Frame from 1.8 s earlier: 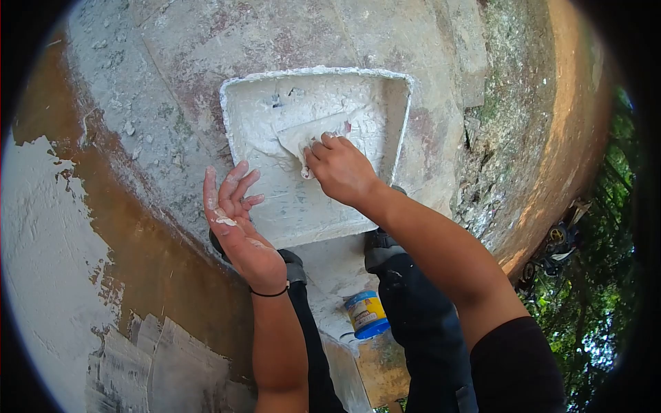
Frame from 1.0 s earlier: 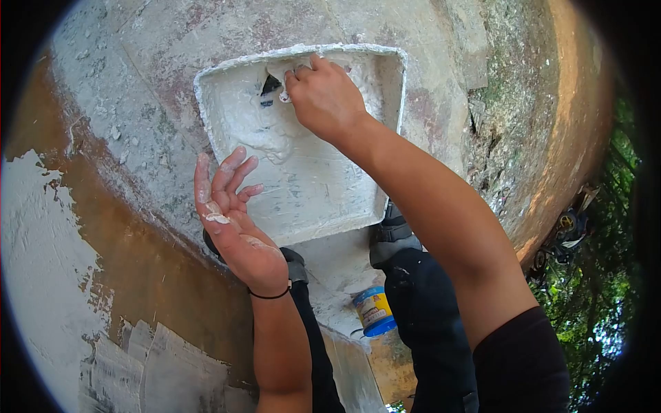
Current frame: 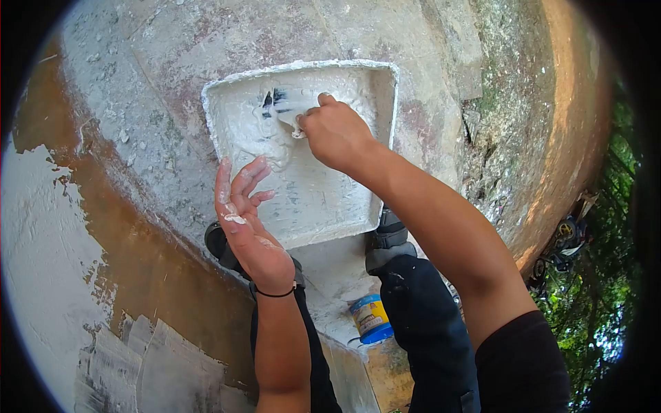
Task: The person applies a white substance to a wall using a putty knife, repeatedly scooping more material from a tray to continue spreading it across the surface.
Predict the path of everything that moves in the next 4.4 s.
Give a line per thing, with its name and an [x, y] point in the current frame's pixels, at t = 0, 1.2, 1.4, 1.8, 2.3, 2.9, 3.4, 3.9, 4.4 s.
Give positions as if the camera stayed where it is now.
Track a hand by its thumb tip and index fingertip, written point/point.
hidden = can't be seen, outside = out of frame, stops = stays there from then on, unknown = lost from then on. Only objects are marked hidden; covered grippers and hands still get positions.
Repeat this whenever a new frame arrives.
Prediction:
plaster-covered putty knife: [294, 120] [323, 105] [305, 136] [328, 117] [277, 164] [420, 292] outside outside outside
left hand: [228, 213]/[225, 160] [194, 217]/[201, 166] [197, 219]/[202, 166] [188, 226]/[196, 173] [166, 261]/[165, 207] outside unknown
right hand: [314, 131]/[313, 129] [321, 139]/[320, 130] [292, 154]/[293, 144] [326, 147]/[325, 126] [289, 184]/[286, 170] [450, 290]/[430, 264] outside outside outside

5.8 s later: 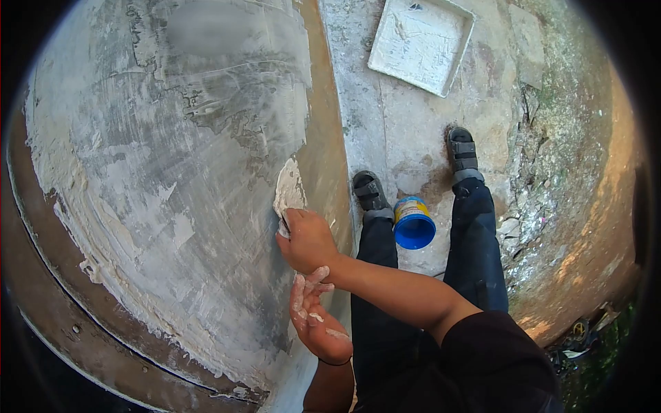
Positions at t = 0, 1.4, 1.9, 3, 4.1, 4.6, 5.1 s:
plaster-covered putty knife: [289, 194] [340, 151] [311, 196] [298, 173] [303, 155] [296, 187] [345, 125]
left hand: [312, 317]/[296, 274] [320, 286]/[297, 249] [328, 288]/[303, 248] [316, 297]/[292, 254] [303, 307]/[281, 259] [323, 322]/[291, 266] [323, 278]/[300, 229]
right hand: [280, 233]/[288, 223] [349, 161]/[350, 153] [329, 212]/[328, 201] [297, 202]/[304, 197] [301, 178]/[310, 177] [319, 187]/[312, 182] [356, 126]/[357, 124]

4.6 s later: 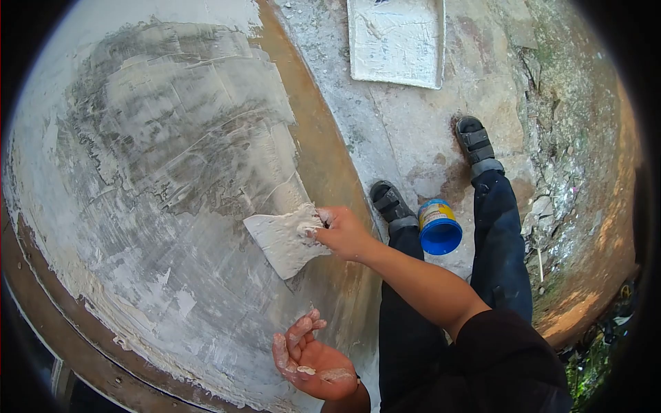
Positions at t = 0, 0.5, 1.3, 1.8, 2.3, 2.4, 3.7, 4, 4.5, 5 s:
plaster-covered putty knife: [285, 239] [335, 153] [308, 147] [339, 136] [279, 129] [262, 140] [331, 186] [336, 178] [291, 210] [296, 209]
left hand: [295, 375]/[268, 328] [295, 337]/[276, 293] [304, 245]/[291, 214] [314, 241]/[300, 212] [330, 282]/[315, 241] [323, 307]/[305, 263] [361, 302]/[351, 269] [358, 316]/[345, 281] [335, 367]/[308, 333] [335, 353]/[315, 319]
right hand: [307, 234]/[301, 230] [345, 152]/[347, 149] [321, 140]/[315, 137] [347, 132]/[344, 131] [282, 148]/[287, 143] [263, 170]/[268, 161] [346, 179]/[347, 174] [346, 186]/[349, 183] [296, 231]/[302, 225] [315, 193]/[307, 190]

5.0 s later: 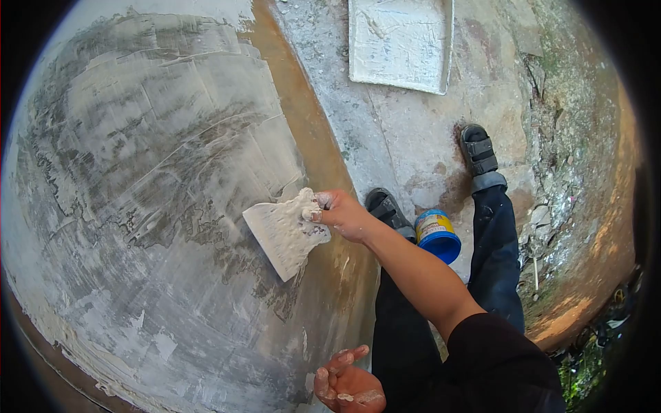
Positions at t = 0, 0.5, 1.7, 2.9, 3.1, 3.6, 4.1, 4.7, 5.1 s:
plaster-covered putty knife: [286, 231] [331, 205] [321, 193] [484, 88] [468, 47] [415, 33] [397, 27] outside [404, 9]
left hand: [334, 399]/[311, 364] [334, 376]/[317, 343] [361, 366]/[347, 329] [539, 188]/[479, 118] [410, 68]/[389, 43] [367, 28]/[366, 33] [367, 17]/[367, 28] [357, 14]/[361, 23] [362, 6]/[365, 14]
right hand: [308, 214]/[299, 210] [345, 194]/[337, 189] [323, 209]/[329, 207] [498, 94]/[493, 92] [485, 49]/[486, 53] [427, 34]/[429, 37] [408, 29]/[409, 28] outside [413, 8]/[417, 11]

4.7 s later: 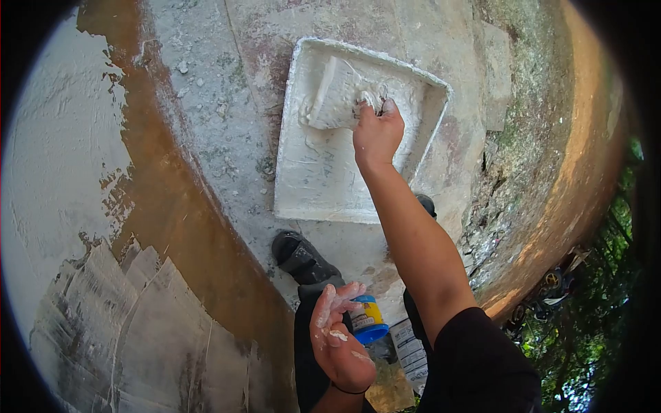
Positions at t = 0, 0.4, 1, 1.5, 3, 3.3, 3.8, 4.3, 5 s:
plaster-covered putty knife: [342, 97] [372, 122] [388, 120] [326, 118] outside outside outside outside outside
left hand: [333, 334]/[325, 284] [347, 332]/[337, 278] [360, 337]/[345, 268] [347, 346]/[333, 280] outside outside outside outside outside
right hand: [364, 103]/[366, 105] [388, 125]/[391, 128] [408, 124]/[408, 125] [345, 123]/[350, 123] outside outside outside outside outside

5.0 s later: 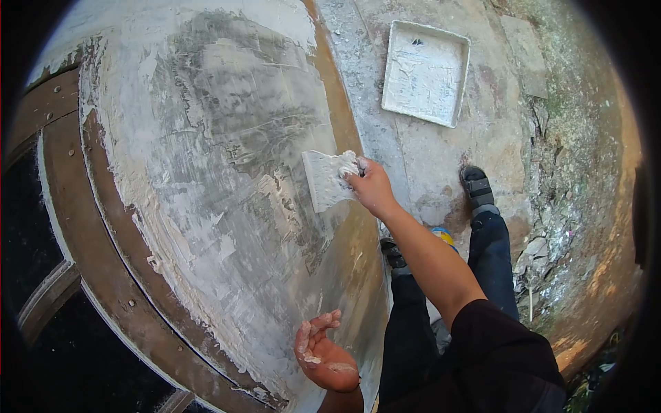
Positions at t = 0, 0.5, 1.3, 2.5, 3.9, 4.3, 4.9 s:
plaster-covered putty knife: [329, 178] [251, 235] [307, 164] [292, 154] [311, 166] [270, 162] [297, 218]
left hand: [306, 361]/[302, 321] [287, 401]/[267, 356] [294, 399]/[278, 352] [289, 401]/[268, 350] [280, 387]/[266, 327] [282, 395]/[267, 338] [292, 399]/[276, 342]
right hand: [344, 176]/[343, 172] [265, 260]/[272, 248] [315, 172]/[322, 165] [316, 149]/[318, 145] [331, 162]/[331, 158] [272, 188]/[279, 179] [323, 213]/[326, 214]

